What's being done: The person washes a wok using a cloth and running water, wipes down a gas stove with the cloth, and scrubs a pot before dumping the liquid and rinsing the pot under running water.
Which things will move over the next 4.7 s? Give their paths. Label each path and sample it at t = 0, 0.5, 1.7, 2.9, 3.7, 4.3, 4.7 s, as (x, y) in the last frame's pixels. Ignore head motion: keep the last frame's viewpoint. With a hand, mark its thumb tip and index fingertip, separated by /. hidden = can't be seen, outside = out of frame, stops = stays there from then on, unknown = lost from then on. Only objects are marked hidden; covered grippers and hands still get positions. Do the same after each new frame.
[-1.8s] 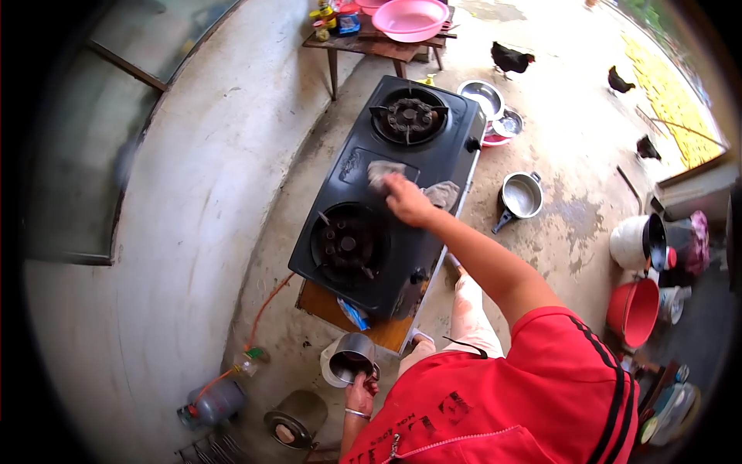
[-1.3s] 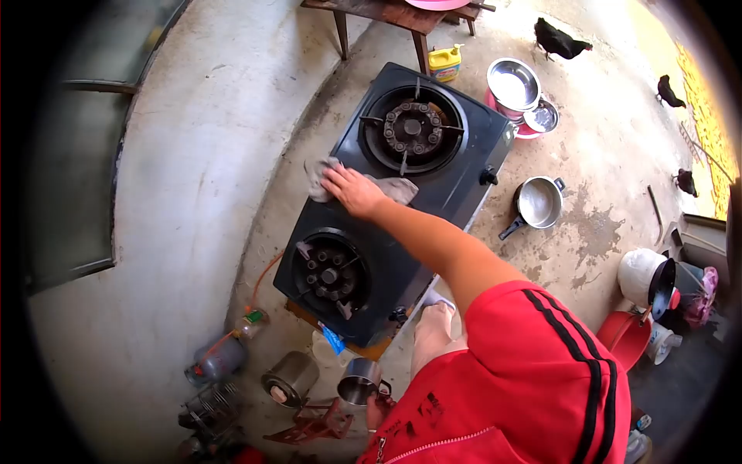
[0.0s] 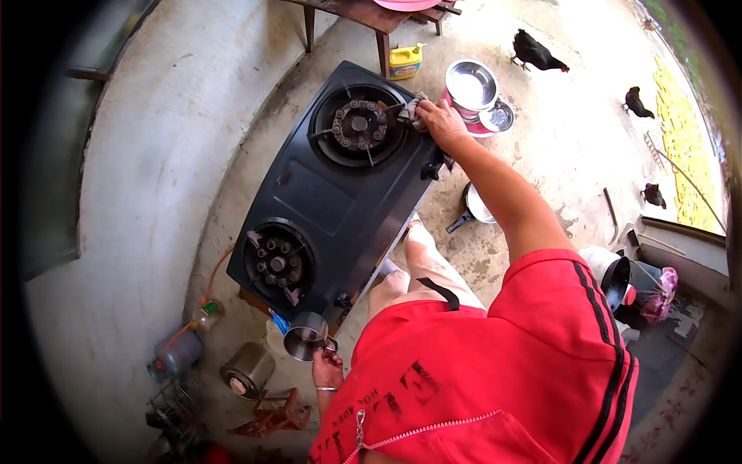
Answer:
gray cleaning cloth: (413, 113) (412, 98) (326, 79) (469, 145) (366, 73) (463, 155) (410, 230)
stainless steel mug: (306, 336) (298, 307) (312, 309) (319, 215) (321, 204) (326, 200) (326, 200)
left hand: (318, 348)/(326, 350) (311, 319)/(320, 321) (326, 320)/(334, 321) (320, 233)/(328, 240) (322, 220)/(334, 226) (320, 252)/(336, 253) (319, 361)/(317, 358)
right hand: (427, 127)/(421, 115) (427, 111)/(414, 98) (343, 80)/(328, 75) (469, 149)/(474, 142) (376, 81)/(369, 78) (467, 143)/(465, 133) (407, 232)/(413, 223)

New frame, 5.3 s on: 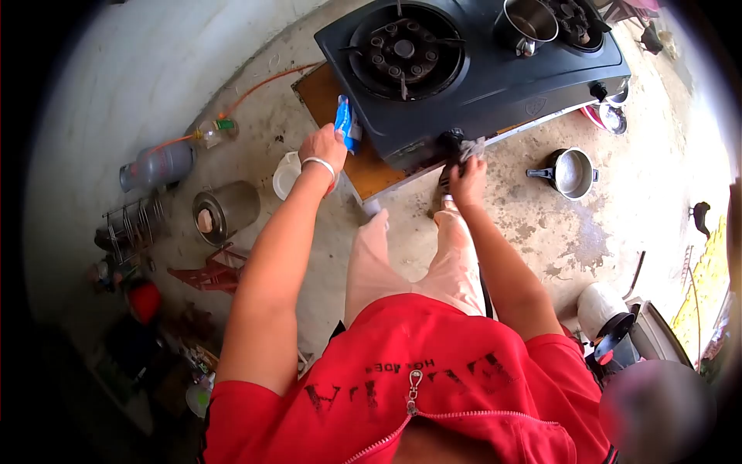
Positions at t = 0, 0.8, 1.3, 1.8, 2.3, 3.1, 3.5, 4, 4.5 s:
gray cleaning cloth: (463, 157) (317, 101) (358, 188) (327, 68) (388, 194) (401, 205) (384, 196) (377, 196) (444, 230)
blue and white plastic packet: (345, 123) (248, 260) (242, 204) (258, 203) (286, 179) (347, 137) stops
black two-burner gas stove: (475, 67) (475, 67) (475, 67) (475, 67) (475, 67) (475, 67) (474, 49) (483, 52) (490, 40)
left hand: (339, 132)/(332, 134) (244, 266)/(248, 272) (235, 220)/(243, 223) (251, 213)/(256, 220) (280, 181)/(280, 190) (338, 134)/(331, 126) (321, 37)/(329, 29) (322, 46)/(329, 38) (308, 170)/(304, 169)
right hand: (455, 166)/(467, 157) (311, 94)/(322, 80) (361, 197)/(354, 188) (324, 110)/(328, 87) (387, 219)/(394, 211) (397, 180)/(404, 187) (386, 171)/(394, 181) (383, 173)/(395, 187) (444, 217)/(447, 220)

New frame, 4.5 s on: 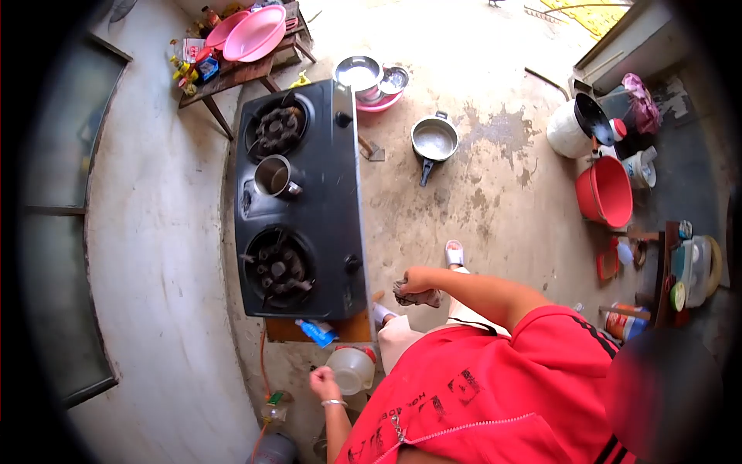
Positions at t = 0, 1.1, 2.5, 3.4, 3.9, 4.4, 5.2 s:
gray cleaning cloth: (415, 295) (435, 120) (420, 133) (437, 138) (414, 148) (429, 143) (429, 137)
left hand: (326, 366)/(324, 368) (421, 181)/(419, 183) (429, 177)/(423, 182) (434, 179)/(431, 184) (436, 176)/(433, 182) (432, 172)/(420, 169) (431, 168)/(421, 166)
right hand: (402, 293)/(410, 288) (446, 130)/(448, 128) (424, 127)/(419, 127) (436, 147)/(436, 146) (423, 156)/(419, 154) (426, 138)/(427, 138) (426, 124)/(425, 125)

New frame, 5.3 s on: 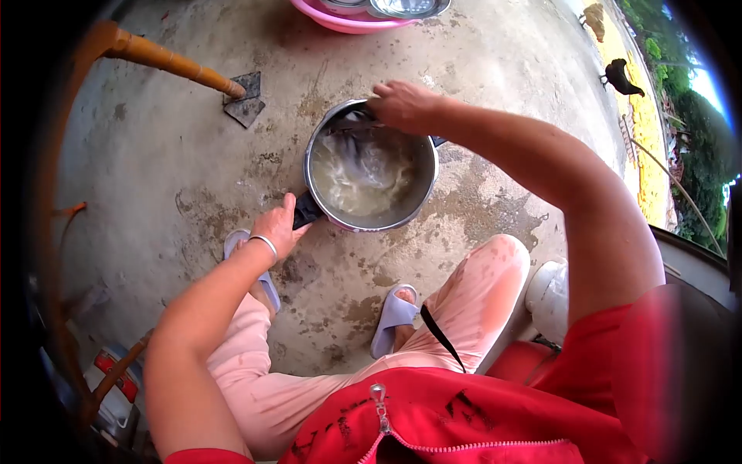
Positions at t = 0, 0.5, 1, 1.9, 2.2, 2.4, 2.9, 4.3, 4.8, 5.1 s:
gray cleaning cloth: (361, 137) (338, 188) (379, 145) (378, 204) (398, 174) (405, 158) (378, 169) (368, 197) (379, 199) (373, 188)
steel pressure cooker pot with black handles: (371, 166) (373, 166) (369, 168) (371, 171) (374, 174) (375, 174) (376, 173) (378, 179) stops
left hand: (305, 225)/(288, 204) (304, 221)/(289, 196) (303, 221)/(288, 199) (298, 218)/(287, 193) (292, 218)/(288, 189) (293, 218)/(288, 191) (293, 217)/(286, 193) (285, 207)/(286, 186) (283, 206)/(286, 186) (286, 211)/(287, 185)
right hand: (392, 119)/(387, 118) (326, 178)/(330, 179) (404, 153)/(402, 150) (388, 222)/(397, 222) (413, 174)/(408, 167) (428, 184)/(427, 178) (363, 218)/(365, 216) (395, 202)/(395, 200) (397, 207)/(399, 201) (394, 182)/(393, 177)

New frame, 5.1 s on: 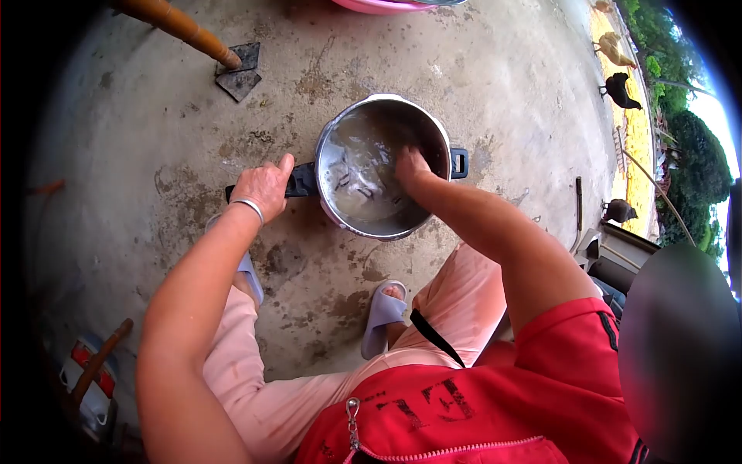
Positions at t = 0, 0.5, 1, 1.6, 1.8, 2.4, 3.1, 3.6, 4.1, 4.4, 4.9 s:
gray cleaning cloth: (369, 176) (373, 196) (373, 164) (362, 175) (365, 174) (373, 153) (372, 127) (362, 110) (350, 113) (351, 93) (334, 113)
left hand: (277, 196)/(280, 167) (277, 194)/(280, 167) (278, 194)/(281, 167) (278, 195)/(280, 169) (279, 194)/(281, 167) (281, 195)/(282, 166) (281, 196)/(283, 172) (285, 204)/(286, 181) stops
right hand: (393, 172)/(391, 167) (396, 199)/(398, 194) (389, 165)/(387, 155) (374, 176)/(384, 166) (373, 198)/(380, 178) (391, 148)/(391, 141) (384, 118)/(378, 118) (388, 95)/(385, 93) (328, 136)/(341, 125) (345, 98)/(361, 91) (329, 122)/(338, 108)

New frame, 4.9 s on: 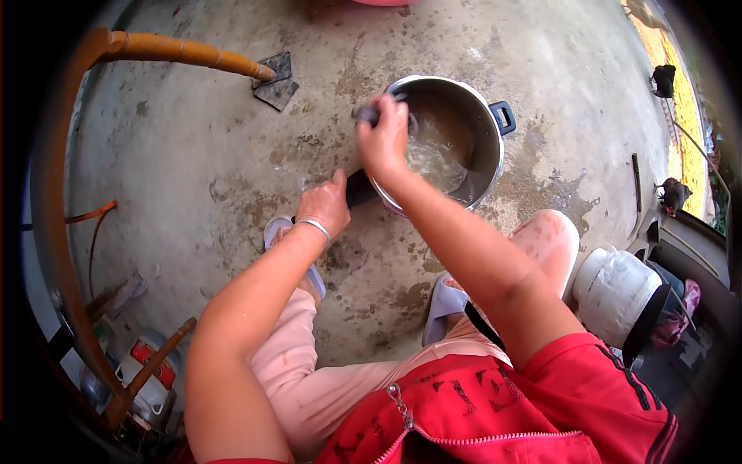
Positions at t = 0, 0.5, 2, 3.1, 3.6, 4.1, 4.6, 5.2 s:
gray cleaning cloth: (373, 113) (463, 200) (421, 147) hidden (448, 147) (397, 113) (402, 142) (438, 164)
left hand: (338, 204)/(336, 184) (339, 203)/(337, 184) (342, 207)/(336, 185) (343, 211)/(335, 184) (341, 202)/(338, 183) (343, 207)/(337, 180) (343, 208)/(338, 184) (449, 125)/(448, 155)
right hand: (370, 122)/(376, 108) (466, 220)/(458, 220) (388, 159)/(382, 151) (393, 163)/(388, 156) (460, 163)/(462, 158) (406, 102)/(403, 107) (418, 127)/(422, 126) (441, 177)/(443, 169)

